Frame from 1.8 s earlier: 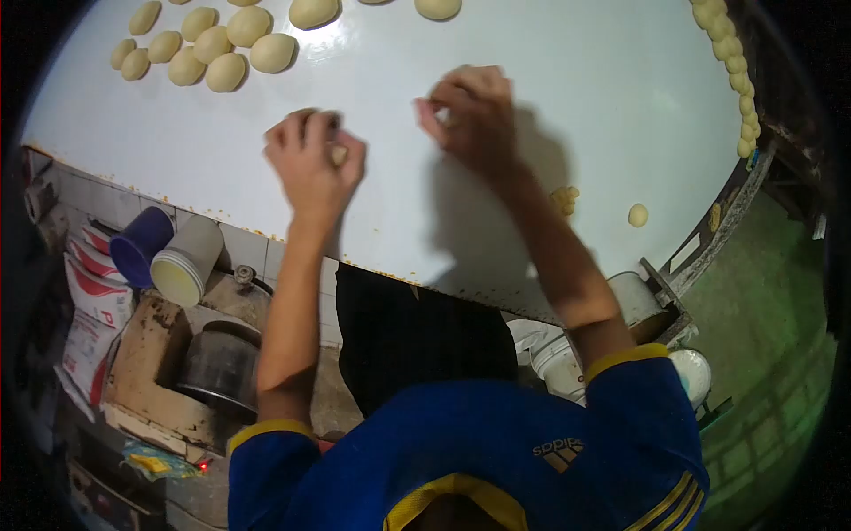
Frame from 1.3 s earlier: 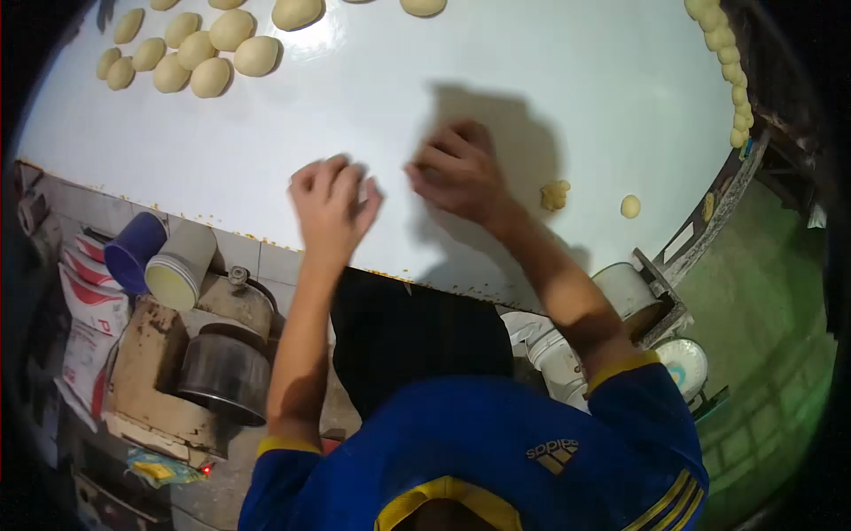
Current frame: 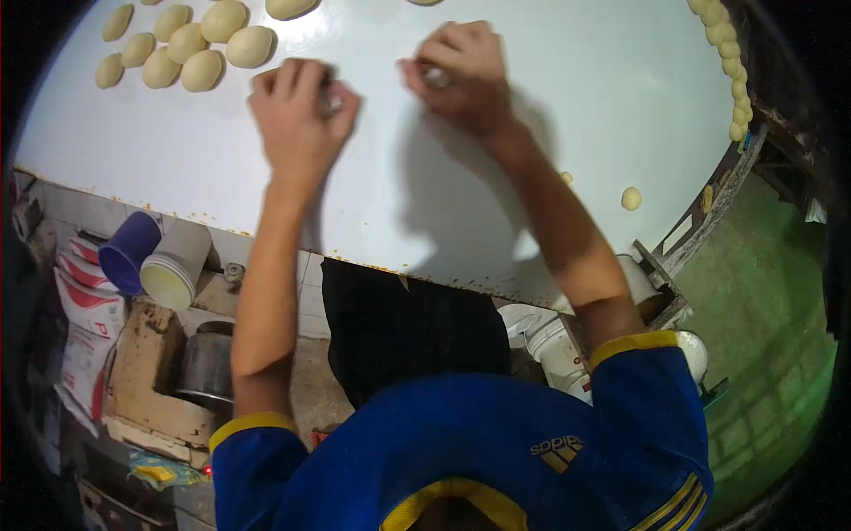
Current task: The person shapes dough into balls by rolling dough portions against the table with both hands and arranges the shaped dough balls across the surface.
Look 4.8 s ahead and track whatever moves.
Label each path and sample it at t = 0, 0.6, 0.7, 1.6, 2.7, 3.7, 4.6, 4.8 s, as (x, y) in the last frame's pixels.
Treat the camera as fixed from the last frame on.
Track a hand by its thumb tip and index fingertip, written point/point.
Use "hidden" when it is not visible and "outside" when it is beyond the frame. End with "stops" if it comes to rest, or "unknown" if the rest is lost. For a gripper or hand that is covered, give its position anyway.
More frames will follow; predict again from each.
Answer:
pale dough ball: (314, 101) (312, 147) (304, 102) (342, 132) (346, 124) (311, 32) hidden hidden
pale dough ball: (445, 76) (469, 119) (456, 76) (437, 125) (453, 116) (365, 27) (366, 11) (366, 8)
left hand: (344, 90)/(332, 77) (332, 133)/(328, 122) (331, 84)/(321, 76) (375, 119)/(367, 108) (375, 111)/(370, 100) (322, 63)/(307, 18) unknown
right hand: (408, 70)/(423, 67) (434, 113)/(450, 109) (419, 64)/(436, 61) (393, 117)/(412, 115) (411, 104)/(431, 103) (377, 40)/outside unknown

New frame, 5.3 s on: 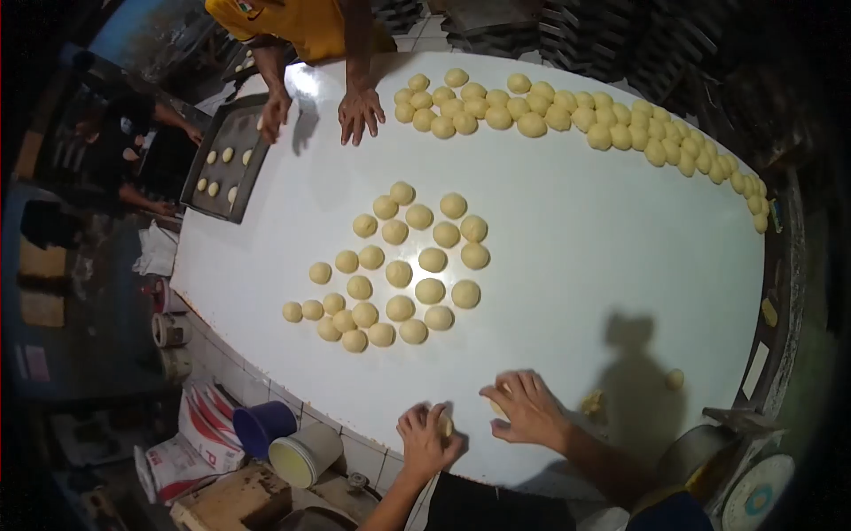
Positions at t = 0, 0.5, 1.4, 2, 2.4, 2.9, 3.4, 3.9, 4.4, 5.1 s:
pale dough ball: (440, 426) (437, 406) (449, 439) (418, 402) (434, 398) (440, 427) (417, 402) (443, 403) (416, 404) (427, 410)
pale dough ball: (504, 404) (483, 392) (501, 429) (511, 378) (496, 388) (503, 420) (518, 381) (487, 397) (515, 394) (501, 405)
left hand: (454, 435)/(440, 408) (450, 403)/(440, 393) (461, 430)/(451, 420) (438, 399)/(427, 394) (449, 391)/(439, 386) (456, 423)/(449, 413) (429, 392)/(422, 389) (457, 397)/(452, 389) (435, 399)/(429, 395) (441, 400)/(435, 397)
right hand: (495, 422)/(490, 395) (469, 398)/(473, 394) (482, 421)/(490, 419) (490, 381)/(499, 381) (471, 385)/(481, 384) (484, 412)/(492, 410) (500, 382)/(506, 383) (463, 393)/(475, 395) (488, 390)/(500, 392) (478, 402)/(492, 403)

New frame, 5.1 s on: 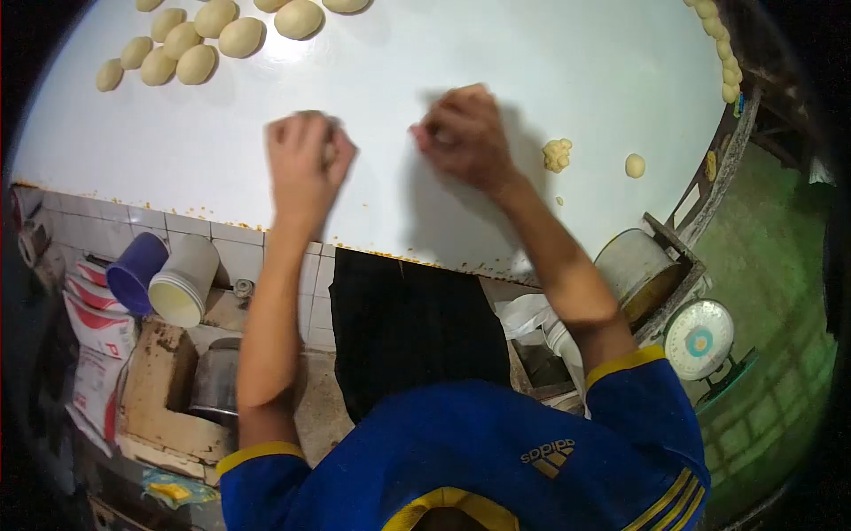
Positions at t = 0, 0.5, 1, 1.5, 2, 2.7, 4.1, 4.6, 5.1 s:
pale dough ball: (320, 150) (303, 103) (339, 126) (290, 118) (316, 92) (299, 109) (290, 58) stops
pale dough ball: (448, 133) (448, 81) (427, 117) (463, 92) (422, 78) (450, 79) (339, 40) stops
pale dough ball: hidden hidden hidden hidden hidden hidden outside (548, 38) (351, 155)
pale dough ball: hidden hidden hidden hidden hidden hidden hidden outside (452, 127)
left hand: (342, 132)/(333, 126) (329, 90)/(321, 82) (363, 115)/(355, 105) (305, 107)/(300, 98) (343, 80)/(332, 72) (302, 129)/(289, 87) outside (566, 45)/(546, 22) (369, 166)/(343, 131)
right hand: (408, 128)/(432, 130) (409, 71)/(432, 78) (385, 115)/(406, 117) (419, 95)/(441, 96) (382, 74)/(406, 78) (442, 95)/(436, 55) outside unknown

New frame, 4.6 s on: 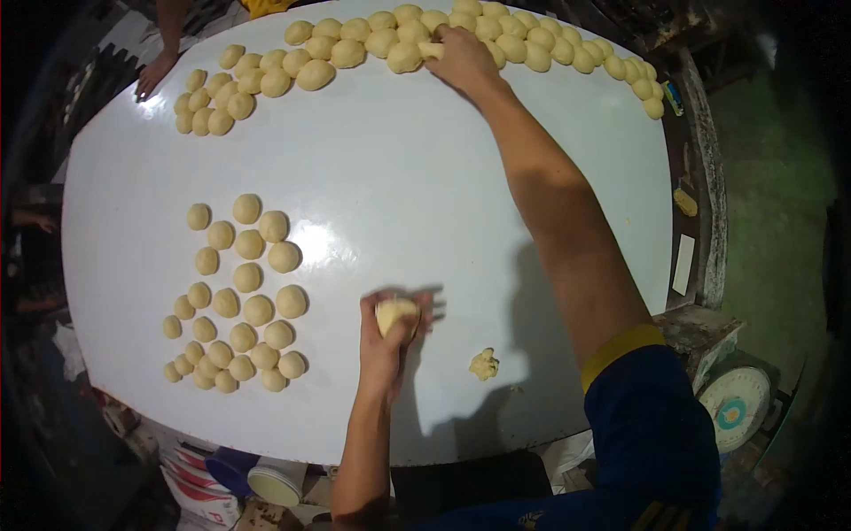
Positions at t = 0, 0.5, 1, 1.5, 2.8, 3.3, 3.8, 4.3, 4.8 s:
pale dough ball: (396, 317) (335, 425) (312, 423) (334, 433) (303, 427) (323, 416) (328, 438) (307, 415) (333, 434)
pale dough ball: (435, 50) (381, 396) (367, 392) (360, 419) (383, 385) (358, 401) (391, 403) (363, 378) (385, 408)
left hand: (410, 316)/(394, 296) (348, 429)/(325, 412) (320, 409)/(302, 404) (351, 424)/(337, 419) (310, 416)/(300, 416) (334, 406)/(324, 405) (336, 425)/(326, 424) (315, 404)/(306, 401) (343, 423)/(335, 420)
right hand: (425, 64)/(434, 36) (395, 406)/(377, 395) (358, 400)/(351, 390) (344, 421)/(347, 417) (360, 386)/(368, 384) (336, 399)/(342, 399) (369, 405)/(380, 404) (343, 375)/(354, 378) (363, 412)/(376, 409)

